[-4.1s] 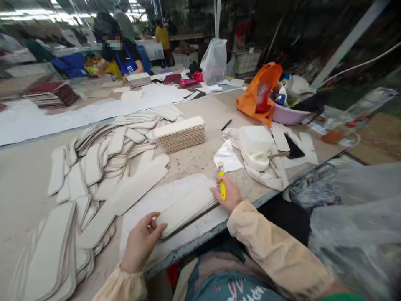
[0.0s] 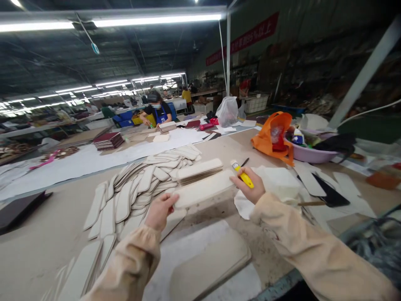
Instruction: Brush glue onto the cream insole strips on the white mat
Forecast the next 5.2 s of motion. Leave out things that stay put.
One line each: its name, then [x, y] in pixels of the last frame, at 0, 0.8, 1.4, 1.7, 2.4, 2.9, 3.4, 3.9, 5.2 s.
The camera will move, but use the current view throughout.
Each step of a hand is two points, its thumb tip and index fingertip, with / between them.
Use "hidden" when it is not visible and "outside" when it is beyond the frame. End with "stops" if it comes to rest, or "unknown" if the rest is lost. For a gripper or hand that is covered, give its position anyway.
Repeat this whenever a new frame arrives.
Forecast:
yellow-handled glue brush: [244, 176] [225, 158] [312, 218] [357, 227] [329, 208] [331, 209] [321, 239] [204, 282] [229, 274]
two-layer cream insole strip: [204, 189] [200, 167] stops
left hand: [180, 195]/[176, 201] [183, 170]/[178, 171] [184, 292]/[181, 257] outside/[184, 267] [186, 299]/[184, 268] [186, 298]/[181, 265] outside/[173, 262] stops
right hand: [233, 179]/[239, 177] [219, 159]/[222, 157] [301, 212]/[298, 210] [339, 215]/[334, 219] [315, 199]/[311, 207] [318, 199]/[314, 206] [297, 230]/[296, 233] [196, 279]/[199, 287] [221, 269]/[223, 277]

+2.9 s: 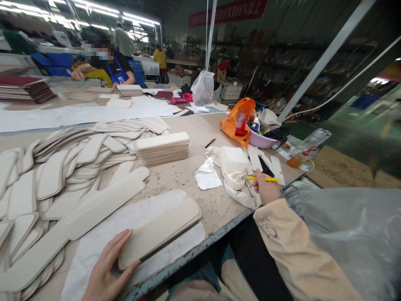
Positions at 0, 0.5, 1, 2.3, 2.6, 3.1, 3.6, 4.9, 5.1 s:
yellow-handled glue brush: [262, 178] [250, 198] [151, 242] [176, 232] [150, 249] [189, 227] [214, 212] [142, 276] [151, 265]
left hand: [133, 260]/[130, 234] [134, 265]/[119, 232] [134, 267]/[114, 231] [134, 265]/[117, 231] [134, 266]/[118, 231] [134, 263]/[119, 230] [134, 262]/[121, 230] [133, 265]/[114, 231] [134, 265]/[115, 231]
right hand: [256, 171]/[252, 177] [237, 193]/[235, 195] [142, 242]/[145, 248] [170, 229]/[171, 236] [143, 247]/[146, 254] [182, 224]/[185, 231] [206, 210]/[207, 214] [133, 280]/[125, 281] [145, 268]/[139, 267]

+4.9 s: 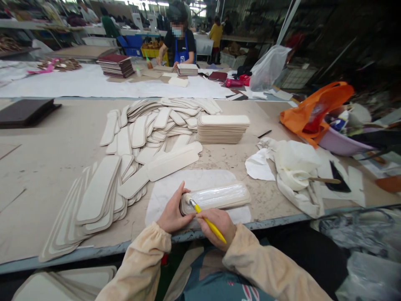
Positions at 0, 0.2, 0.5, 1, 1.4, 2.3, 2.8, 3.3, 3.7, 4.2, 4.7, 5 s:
yellow-handled glue brush: [208, 222] [214, 218] [249, 210] [251, 218] [251, 216] [281, 217] [291, 220] [282, 218] [280, 216] [283, 219] [284, 217] [291, 209]
thin cream insole strip: [174, 163] [174, 163] [174, 163] [174, 163] [174, 163] [174, 163] [176, 159] [175, 160] [175, 159] [175, 159] [170, 154] [193, 162]
left hand: [192, 213]/[183, 183] [193, 213]/[184, 183] [193, 212]/[184, 184] [193, 211]/[185, 184] [193, 211]/[186, 184] [172, 179]/[165, 168] [165, 171]/[158, 166] [159, 169]/[158, 172] [162, 170]/[159, 169] [164, 174]/[160, 168] [153, 166]/[151, 164] [166, 186]/[168, 182]
right hand: [201, 222]/[195, 219] [209, 218]/[205, 215] [243, 207]/[239, 205] [243, 216]/[239, 213] [246, 215]/[243, 213] [275, 215]/[270, 209] [283, 217]/[279, 212] [276, 215]/[272, 210] [273, 215]/[270, 210] [275, 217]/[271, 212] [276, 218]/[274, 211] [285, 211]/[280, 206]

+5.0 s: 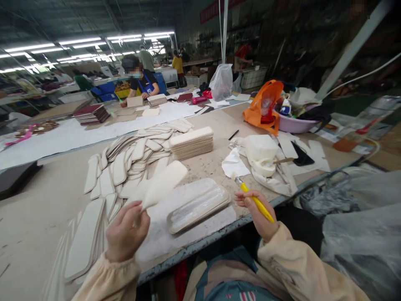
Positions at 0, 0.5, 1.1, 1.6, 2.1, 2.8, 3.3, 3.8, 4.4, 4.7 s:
yellow-handled glue brush: [253, 197] [255, 211] [232, 193] [226, 191] [224, 194] [223, 201] [229, 188] [224, 172] [225, 172] [238, 176]
beige insole backing strip: [199, 208] [199, 208] [199, 208] [199, 208] [199, 208] [199, 208] [199, 207] [194, 201] [212, 224] [230, 237]
thin cream insole strip: [164, 183] [213, 236] [196, 208] [195, 207] [195, 207] [196, 207] [198, 205] [193, 199] [211, 219] [226, 229]
left hand: [144, 213]/[144, 209] [200, 268]/[194, 243] [172, 222]/[165, 216] [173, 219]/[167, 212] [174, 218]/[172, 215] [176, 217]/[172, 213] [176, 217]/[172, 212] [185, 209]/[185, 199] [210, 220]/[208, 217] [218, 226]/[221, 221]
right hand: [248, 201]/[245, 198] [239, 219]/[252, 211] [222, 197]/[229, 192] [218, 195]/[222, 191] [220, 195]/[219, 194] [216, 204]/[218, 203] [222, 191]/[225, 188] [213, 182]/[221, 173] [210, 178]/[221, 171] [224, 180]/[234, 174]

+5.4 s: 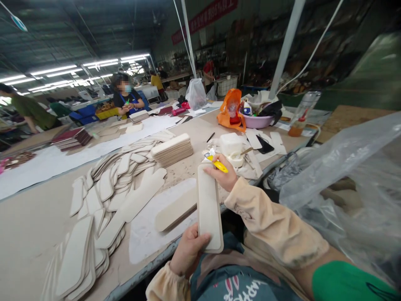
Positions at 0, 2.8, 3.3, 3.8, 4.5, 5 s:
yellow-handled glue brush: [217, 164] hidden [216, 192] [174, 204] [187, 195] [210, 178]

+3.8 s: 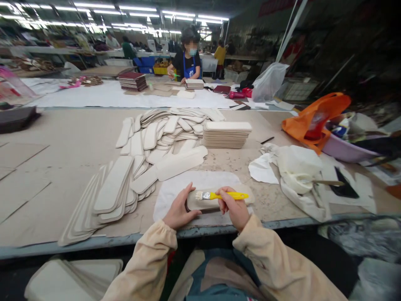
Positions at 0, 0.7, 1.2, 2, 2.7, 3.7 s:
yellow-handled glue brush: [222, 196] [236, 192] [269, 189] [221, 200] [269, 193] [261, 206]
left hand: [198, 212]/[191, 184] [198, 209]/[187, 181] [198, 209]/[189, 182] [199, 212]/[189, 182] [199, 209]/[190, 183] [188, 193]/[185, 180]
right hand: [222, 191]/[218, 196] [232, 188]/[231, 194] [264, 184]/[261, 190] [218, 196]/[217, 203] [262, 188]/[260, 195] [255, 204]/[248, 203]

